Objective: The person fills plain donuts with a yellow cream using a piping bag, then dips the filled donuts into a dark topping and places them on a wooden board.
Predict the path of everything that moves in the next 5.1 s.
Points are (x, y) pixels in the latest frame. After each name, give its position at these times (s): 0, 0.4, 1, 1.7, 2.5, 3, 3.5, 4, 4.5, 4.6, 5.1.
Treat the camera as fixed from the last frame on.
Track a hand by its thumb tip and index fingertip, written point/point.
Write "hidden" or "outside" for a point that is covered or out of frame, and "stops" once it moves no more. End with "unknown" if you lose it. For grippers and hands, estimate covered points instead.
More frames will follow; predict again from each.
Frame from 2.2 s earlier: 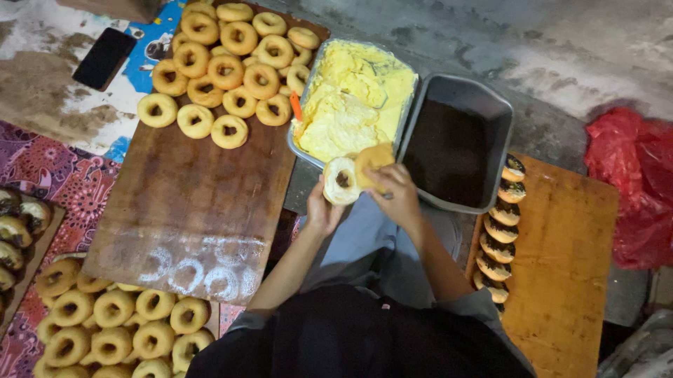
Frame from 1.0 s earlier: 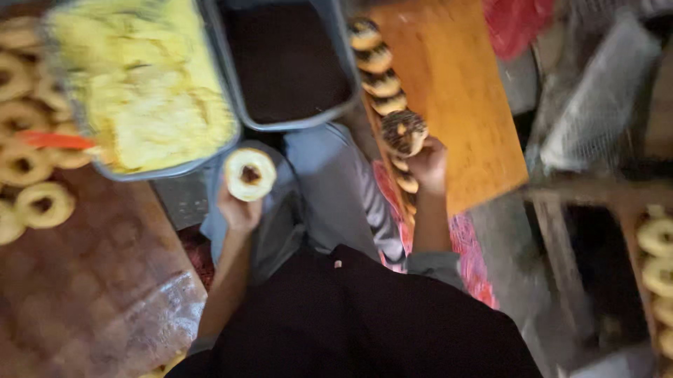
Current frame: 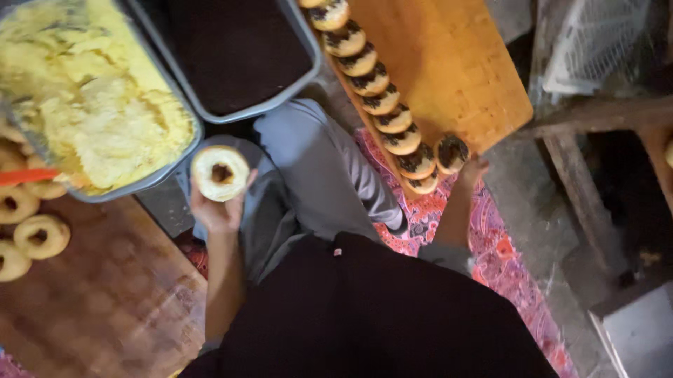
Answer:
ring donut: (451, 153) (448, 169) stops
ring donut: (220, 173) (280, 177) (252, 74) (447, 133) (445, 141) (437, 151) stops
ring donut: (41, 236) (41, 236) (41, 236) (41, 236) (41, 236) (41, 236) (41, 236) (117, 222) (186, 209) (204, 199) (126, 119)
ring donut: (7, 260) (7, 260) (7, 260) (7, 260) (7, 260) (7, 260) (7, 260) outside (145, 260) (149, 252) (120, 233)
left hand: (194, 179)/(214, 158) (250, 167)/(262, 165) (201, 190)/(216, 175) (200, 181)/(218, 167) (202, 188)/(219, 171) (195, 191)/(209, 174) (49, 236)/(59, 232) outside (148, 258)/(123, 238) (151, 250)/(132, 236) (93, 242)/(109, 221)
right hand: (482, 149)/(473, 153) (283, 149)/(269, 152) (255, 84)/(249, 68) (467, 135)/(472, 126) (464, 144)/(466, 144) (467, 137)/(467, 133) (285, 142)/(276, 138) (252, 151)/(242, 147) (159, 240)/(140, 215) (155, 215)/(149, 208) (85, 168)/(56, 157)

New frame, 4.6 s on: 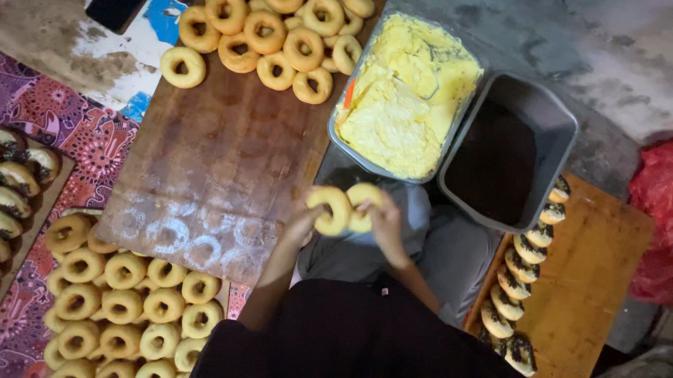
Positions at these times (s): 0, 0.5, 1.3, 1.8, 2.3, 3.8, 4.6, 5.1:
ring donut: (364, 206) (395, 124) (378, 143) (391, 176) (397, 212) (386, 207) (421, 240) (418, 248)
ring donut: (328, 210) (340, 186) (345, 182) (352, 191) (380, 207) (375, 209) (415, 246) (396, 243)
left hand: (327, 208)/(328, 187) (320, 172)/(338, 170) (321, 172)/(341, 164) (331, 179)/(353, 173) (362, 201)/(386, 192) (365, 211)/(377, 193) (409, 255)/(419, 232) (386, 227)/(400, 214)
right hand: (366, 199)/(363, 189) (384, 142)/(386, 124) (372, 165)/(371, 149) (386, 205)/(390, 177) (394, 238)/(406, 221) (392, 239)/(400, 229) (415, 275)/(437, 247) (404, 276)/(421, 256)

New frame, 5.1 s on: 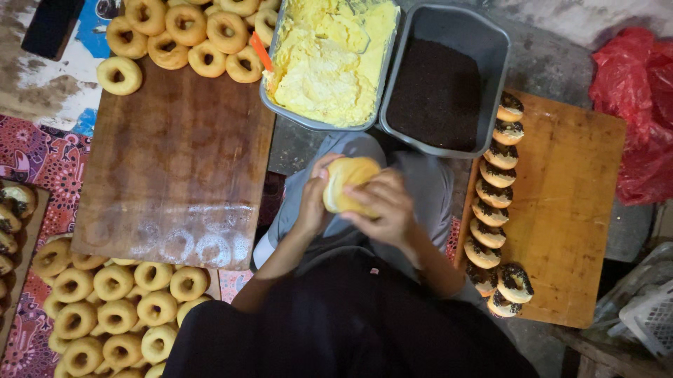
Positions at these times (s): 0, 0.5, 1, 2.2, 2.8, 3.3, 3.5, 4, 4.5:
ring donut: (359, 185) (363, 176) (408, 119) (518, 245) (512, 250) (512, 250) (511, 249) (512, 241) (513, 255)
ring donut: (336, 186) (331, 185) (331, 179) (341, 178) (339, 180) (340, 179) (341, 179) (358, 181) (405, 159)
left hand: (322, 172)/(338, 159) (309, 164)/(335, 163) (306, 162)/(329, 162) (323, 160)/(345, 159) (323, 162)/(345, 158) (325, 163)/(345, 160) (324, 163)/(344, 161) (340, 168)/(365, 168) (355, 171)/(369, 177)
right hand: (343, 212)/(349, 186) (350, 205)/(347, 182) (412, 136)/(412, 107) (528, 261)/(539, 253) (519, 285)/(544, 269) (498, 281)/(540, 266) (492, 260)/(534, 247) (492, 240)/(534, 229) (425, 150)/(415, 142)

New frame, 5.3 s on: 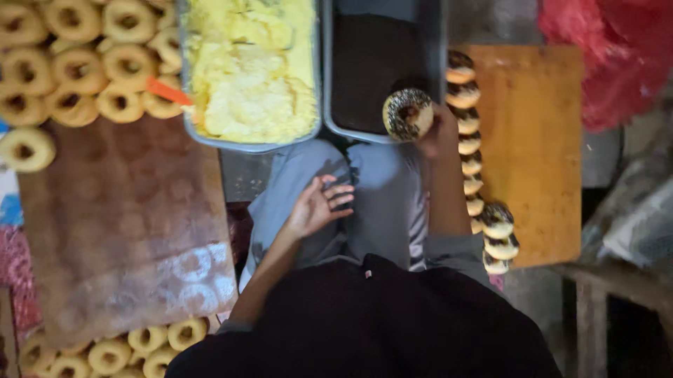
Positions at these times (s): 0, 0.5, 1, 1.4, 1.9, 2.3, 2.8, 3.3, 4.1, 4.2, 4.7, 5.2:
ring donut: (408, 114) (509, 181) (504, 184) (504, 184) (505, 182) (507, 180) (504, 182) (486, 196) stops
dark brown wooden board: (118, 184) (118, 184) (118, 184) (118, 184) (118, 184) (118, 184) (118, 184) (108, 186) (115, 264) (119, 270) (127, 257) (100, 251)
left hand: (314, 178)/(333, 180) (315, 172)/(333, 172) (320, 172)/(338, 171) (320, 169)/(338, 168) (321, 170)/(338, 169) (322, 172)/(339, 170) (306, 187)/(320, 181) (192, 305)/(200, 306) outside outside outside (161, 131)/(118, 109)
right hand: (434, 105)/(420, 100) (527, 188)/(530, 179) (523, 195)/(530, 186) (490, 216)/(530, 192) (492, 206)/(533, 180) (492, 190)/(538, 174) (489, 194)/(536, 173) (486, 181)/(520, 173) (413, 141)/(429, 126) (414, 137)/(430, 126) (411, 146)/(425, 132) (419, 158)/(437, 145)

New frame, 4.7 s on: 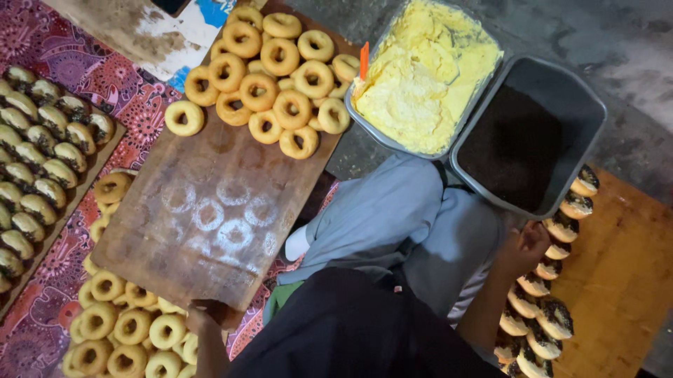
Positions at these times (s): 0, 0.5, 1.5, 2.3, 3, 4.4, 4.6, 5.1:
ring donut: hidden hidden (286, 78) (362, 185) (350, 126) (397, 131) (381, 149) (410, 155)
ring donut: hidden hidden hidden hidden (342, 146) (353, 148) (363, 145) (379, 161)
dark brown wooden board: (226, 176) (228, 144) stops
left hand: (185, 297)/(190, 304) (329, 106)/(321, 75) (280, 81)/(268, 69) (344, 165)/(360, 167) (327, 124)/(349, 122) (332, 133)/(355, 131) (349, 141)/(365, 129) (359, 149)/(382, 149)
right hand: (516, 230)/(536, 226) (520, 244)/(543, 242) (441, 222)/(449, 212) (374, 199)/(383, 177) (359, 146)/(351, 125) (383, 156)/(384, 132) (376, 173)/(388, 150) (387, 180)/(404, 145)

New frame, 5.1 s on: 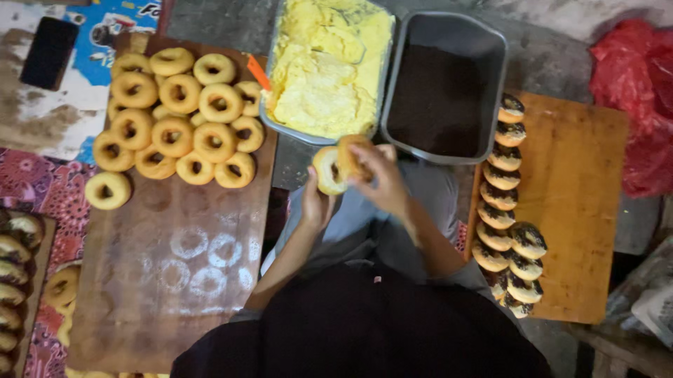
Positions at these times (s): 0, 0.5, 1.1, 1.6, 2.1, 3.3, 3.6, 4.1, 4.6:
ring donut: (355, 159) (422, 104) (494, 165) (528, 211) stops
ring donut: (330, 170) (358, 179) (346, 173) (347, 173) (395, 216) (548, 170) (536, 185) (533, 195) (533, 195)
left hand: (307, 166)/(330, 157) (333, 172)/(354, 167) (320, 168)/(339, 163) (322, 165)/(343, 159) (377, 192)/(385, 192) (343, 160)/(360, 160) (352, 159)/(369, 160) (335, 169)/(351, 169) (220, 137)/(196, 135)
right hand: (343, 191)/(346, 152) (425, 107)/(429, 91) (515, 181)/(509, 164) (540, 219)/(546, 214) (437, 210)/(417, 198) (565, 182)/(561, 177) (548, 192)/(553, 187) (542, 204)/(552, 204) (507, 192)/(508, 188)

